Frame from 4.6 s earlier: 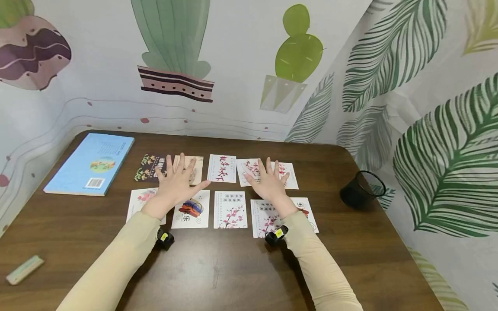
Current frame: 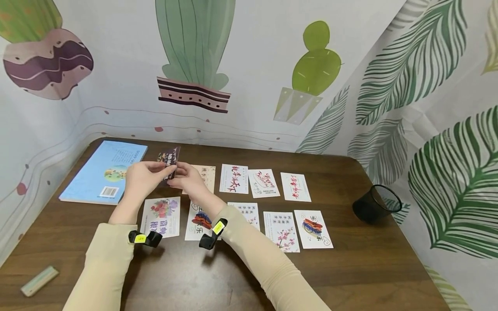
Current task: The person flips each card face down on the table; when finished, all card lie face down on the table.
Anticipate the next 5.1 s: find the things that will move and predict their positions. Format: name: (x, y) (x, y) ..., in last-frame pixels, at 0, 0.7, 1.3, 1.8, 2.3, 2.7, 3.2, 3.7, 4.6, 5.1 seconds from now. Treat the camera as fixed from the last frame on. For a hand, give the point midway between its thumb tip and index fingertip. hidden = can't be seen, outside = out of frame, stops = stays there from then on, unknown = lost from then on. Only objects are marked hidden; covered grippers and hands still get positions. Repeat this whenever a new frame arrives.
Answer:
dark floral card with white back: (167, 162) (162, 164) (160, 166) (163, 172) (163, 174) stops
left hand: (169, 166) (160, 161) (147, 162) (149, 170) (147, 172) (148, 174) (147, 178) (157, 169) (191, 174) (190, 176)
right hand: (170, 171) (163, 169) (176, 173) (175, 179) (175, 181) (175, 181) (175, 181) (200, 170) (217, 178) (216, 177)

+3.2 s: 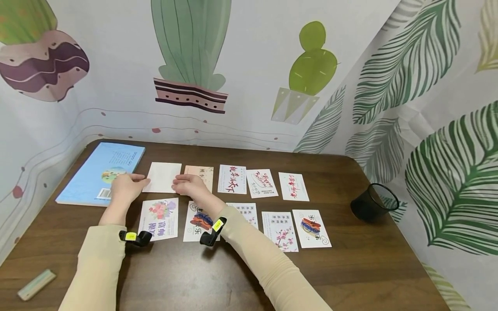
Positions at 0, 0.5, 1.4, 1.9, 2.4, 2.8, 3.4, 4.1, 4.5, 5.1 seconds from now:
beige card with white back: (199, 180) (199, 180) (200, 181) (200, 180) (199, 177) (199, 176) (202, 171) (205, 164) (204, 164) (202, 170)
left hand: (145, 179) (155, 170) (189, 175) (188, 176) (189, 176) (189, 176) (198, 167) (209, 161) (208, 160) (194, 163)
right hand: (173, 182) (198, 171) (215, 178) (214, 177) (212, 175) (203, 181) (205, 177) (201, 172) (203, 168) (210, 173)

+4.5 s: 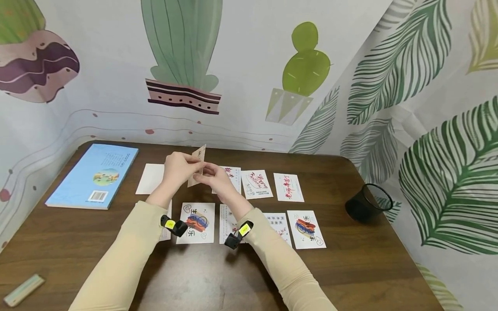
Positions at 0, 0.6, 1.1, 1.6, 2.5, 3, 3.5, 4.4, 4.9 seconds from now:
beige card with white back: (197, 165) (195, 172) (193, 177) stops
left hand: (201, 161) (187, 164) (179, 173) (180, 176) (190, 173) (215, 177) (218, 178) stops
right hand: (196, 169) (203, 174) (204, 180) (205, 181) (218, 177) (241, 179) (243, 180) (243, 179) (245, 173)

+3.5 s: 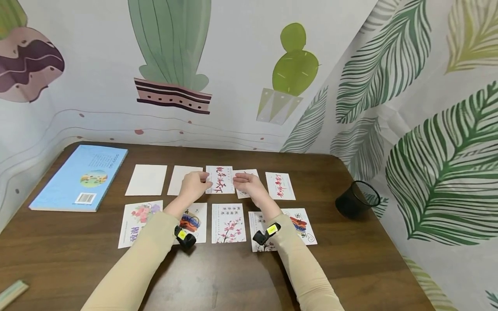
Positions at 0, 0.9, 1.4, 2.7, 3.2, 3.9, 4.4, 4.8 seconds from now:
white card with dark red calligraphy: (219, 180) (220, 179) (220, 177) (221, 171) (220, 166) (222, 171) (219, 177) (218, 180)
left hand: (210, 178) (211, 179) (212, 180) (218, 170) (227, 164) (218, 165) (210, 174) (207, 179)
right hand: (235, 179) (235, 178) (237, 172) (226, 174) (222, 171) (225, 174) (228, 179) (228, 181)

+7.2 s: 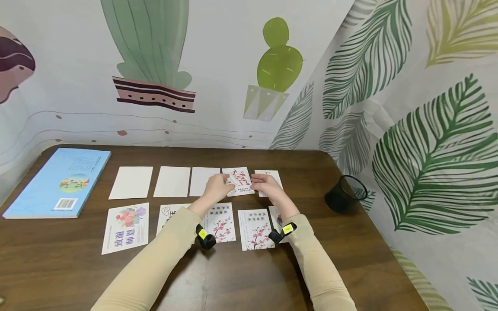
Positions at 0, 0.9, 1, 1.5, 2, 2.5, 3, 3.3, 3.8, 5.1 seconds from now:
white card with red lettering and small black text: (238, 181) (238, 178) (238, 178) (239, 176) (240, 169) (238, 168) (240, 171) (240, 177) (239, 181) (238, 182)
left hand: (232, 181) (231, 182) (231, 182) (230, 177) (245, 170) (245, 166) (237, 170) (233, 175) (230, 180) (236, 178)
right hand: (252, 180) (249, 175) (246, 176) (245, 178) (244, 173) (239, 173) (243, 175) (245, 178) (246, 181) (254, 177)

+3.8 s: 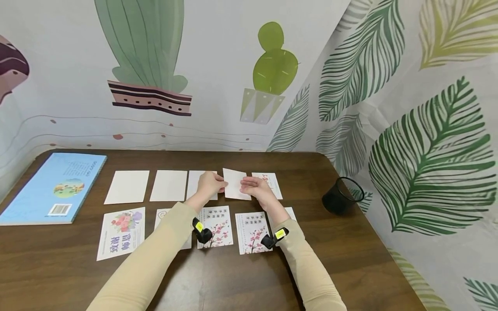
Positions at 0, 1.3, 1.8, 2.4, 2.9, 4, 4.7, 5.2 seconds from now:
white card with bright red calligraphy: (268, 186) (268, 186) (268, 186) (267, 186) (269, 186) (271, 184) (272, 183) (278, 173)
left hand: (227, 183) (233, 181) (251, 185) (262, 189) (265, 184) (267, 185) (268, 182) (277, 170)
right hand: (243, 184) (251, 180) (273, 182) (282, 186) (282, 187) (283, 184) (276, 185) (281, 177)

